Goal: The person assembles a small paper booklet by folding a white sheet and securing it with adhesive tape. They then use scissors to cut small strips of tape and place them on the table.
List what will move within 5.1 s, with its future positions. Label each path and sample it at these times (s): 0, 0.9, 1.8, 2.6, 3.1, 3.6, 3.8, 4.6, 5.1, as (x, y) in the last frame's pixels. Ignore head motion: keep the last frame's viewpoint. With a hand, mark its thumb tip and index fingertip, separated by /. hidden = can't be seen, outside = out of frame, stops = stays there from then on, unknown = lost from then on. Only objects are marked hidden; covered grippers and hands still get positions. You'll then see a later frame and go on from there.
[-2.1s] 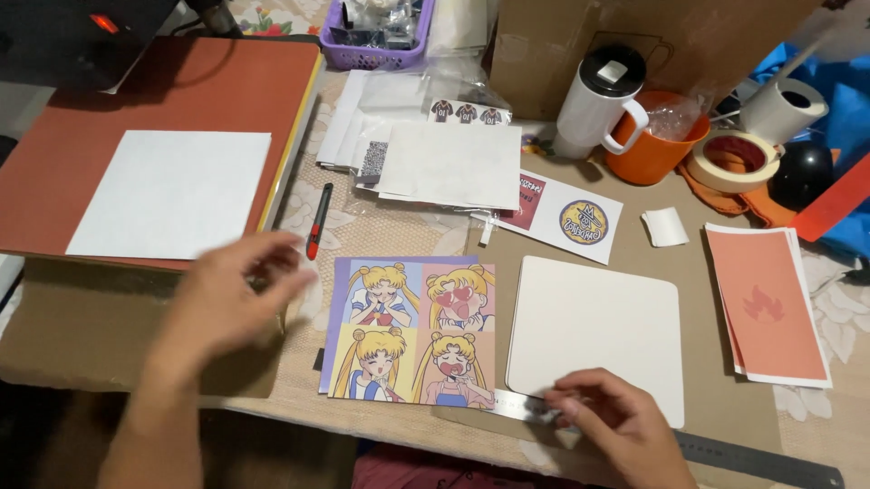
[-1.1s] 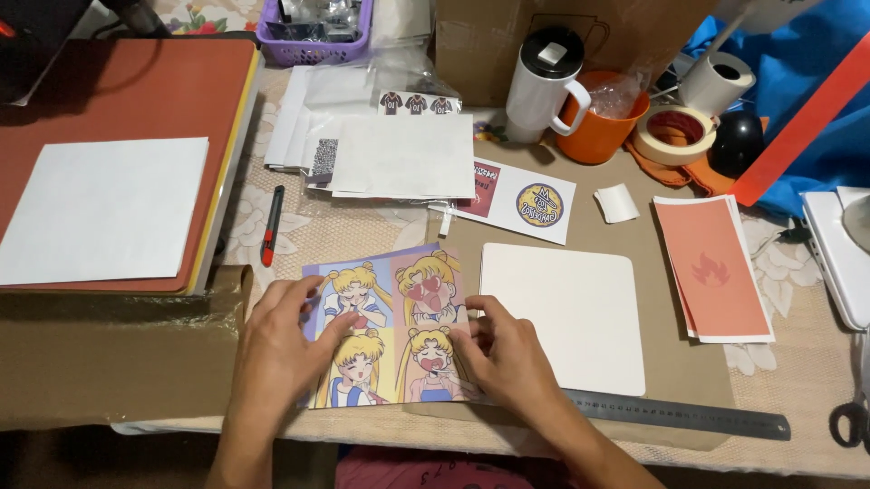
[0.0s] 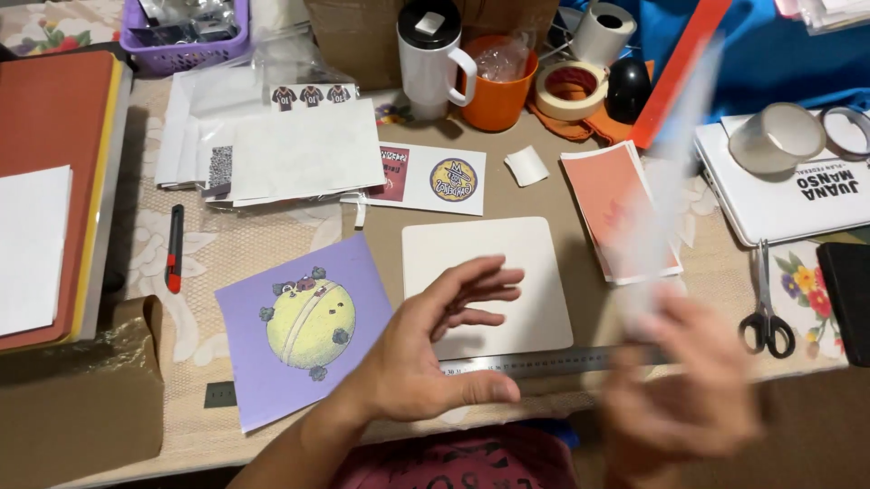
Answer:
Sailor Moon print sheet with white back: (669, 190) (481, 294) (492, 280) (506, 245) (491, 290) (483, 298) stops
white pad with rounded corners: (487, 285) (487, 285) (492, 275) (504, 241) (488, 290) (483, 294) (484, 294) hidden hidden
left hand: (510, 388)/(499, 263) (430, 271)/(413, 218) (432, 257)/(409, 211) (426, 251)/(429, 244) (412, 259)/(414, 222) (408, 258)/(410, 230) (410, 258)/(409, 229) (502, 193)/(511, 174) (491, 183)/(495, 184)
right hand: (634, 339)/(655, 326) (535, 339)/(569, 278) (561, 257)/(559, 239) (558, 252)/(576, 231) (554, 288)/(560, 267) (564, 300)/(572, 278) (594, 295)/(602, 284) (589, 314)/(593, 312) (590, 317)/(596, 316)

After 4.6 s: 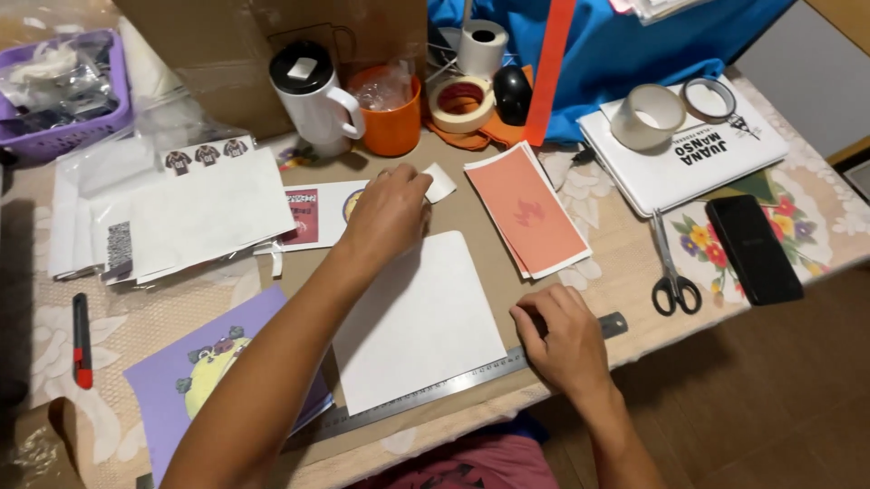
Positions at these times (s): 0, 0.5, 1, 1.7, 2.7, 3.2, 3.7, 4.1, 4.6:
black-handled scissors: (670, 273) (670, 273) (670, 273) (670, 273) (702, 284) (715, 310) (609, 341) (463, 384) (434, 363)
white piece of adhesive tape: (436, 183) (436, 187) (438, 184) (272, 239) (209, 272) (176, 305) (208, 297) (390, 310) (381, 316)
left hand: (417, 212)/(421, 193) (409, 204)/(414, 204) (419, 193)/(430, 185) (275, 246)/(284, 232) (209, 289)/(176, 268) (172, 325)/(144, 292) (218, 317)/(185, 282) (387, 319)/(379, 293) (385, 322)/(376, 306)
right hand: (517, 311)/(521, 309) (518, 315)/(523, 313) (519, 315)/(525, 320) (577, 248)/(581, 243) (702, 313)/(709, 303) (709, 332)/(735, 306) unknown

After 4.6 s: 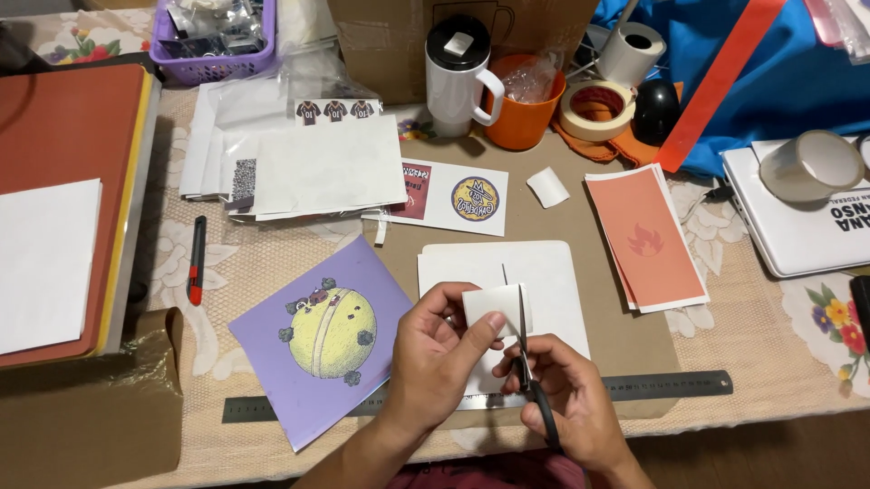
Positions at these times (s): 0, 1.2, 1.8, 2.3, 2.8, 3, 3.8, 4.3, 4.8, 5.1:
white piece of adhesive tape: (496, 311) (495, 309) (488, 301) (494, 303) (492, 293) (498, 302) (493, 303) (499, 304) (494, 305) (489, 295)
right hand: (524, 411)/(510, 355) (508, 396)/(514, 361) (505, 397)/(501, 364) (503, 390)/(503, 359) (505, 393)/(501, 368) (504, 390)/(502, 367) (496, 392)/(507, 368) (501, 396)/(502, 370) (493, 393)/(504, 370) (508, 395)/(516, 374)

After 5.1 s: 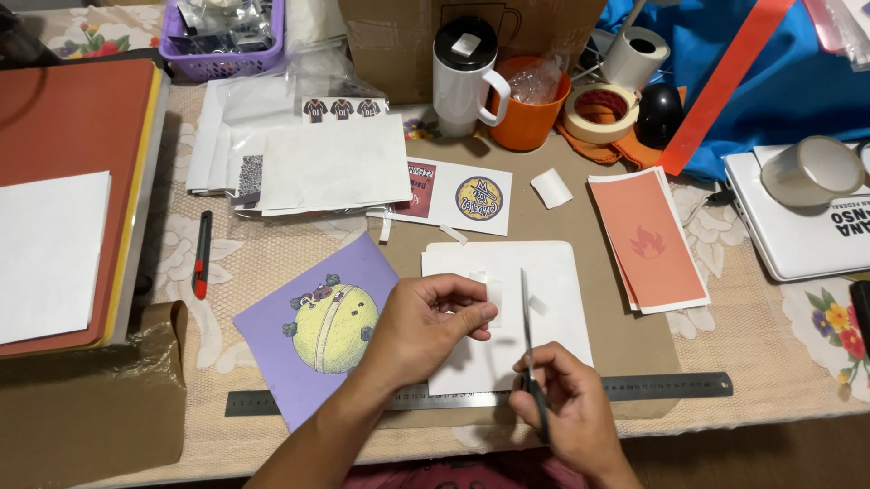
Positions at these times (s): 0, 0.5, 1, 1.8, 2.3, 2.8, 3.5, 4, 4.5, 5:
black-handled scissors: (529, 364) (605, 382) (623, 393) (649, 399) (636, 415) (629, 391) (686, 393) (728, 398) (738, 393) (798, 363)
narrow white tape strip: (385, 228) (385, 228) (385, 228) (385, 228) (385, 228) (385, 228) (386, 224) (386, 220) (387, 218) (385, 258)
left hand: (497, 309)/(490, 305) (419, 245)/(425, 228) (430, 168)/(443, 167) unknown
right hand: (510, 392)/(518, 372) (589, 400)/(583, 389) (602, 421)/(601, 398) (625, 423)/(621, 402) (593, 437)/(606, 413) (602, 409)/(605, 387) (651, 414)/(666, 383) (690, 402)/(701, 392) (701, 393)/(724, 375) (778, 381)/(807, 365)

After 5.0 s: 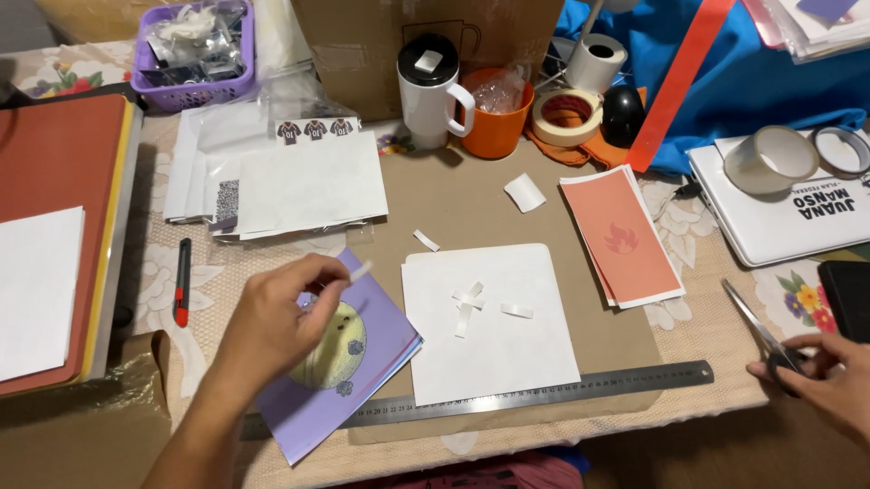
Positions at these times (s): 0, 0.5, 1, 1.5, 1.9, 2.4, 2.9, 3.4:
black-handled scissors: (775, 346) (754, 321) (740, 317) stops
narrow white tape strip: (359, 273) (448, 324) (485, 362) (478, 381) (486, 377) (601, 391) (608, 405) (586, 373)
left hand: (339, 288)/(348, 279) (430, 338)/(433, 332) (472, 368)/(466, 354) (473, 382)/(457, 369) (469, 396)/(444, 413) (444, 267)/(453, 264) (547, 64)/(580, 30) (512, 135)/(517, 154)
right hand: (757, 365)/(784, 348) (746, 349)/(771, 344) (500, 390)/(489, 370) (487, 393)/(483, 380) (487, 392)/(486, 379) (622, 384)/(608, 380) (616, 410)/(608, 397) (588, 395)/(581, 374)

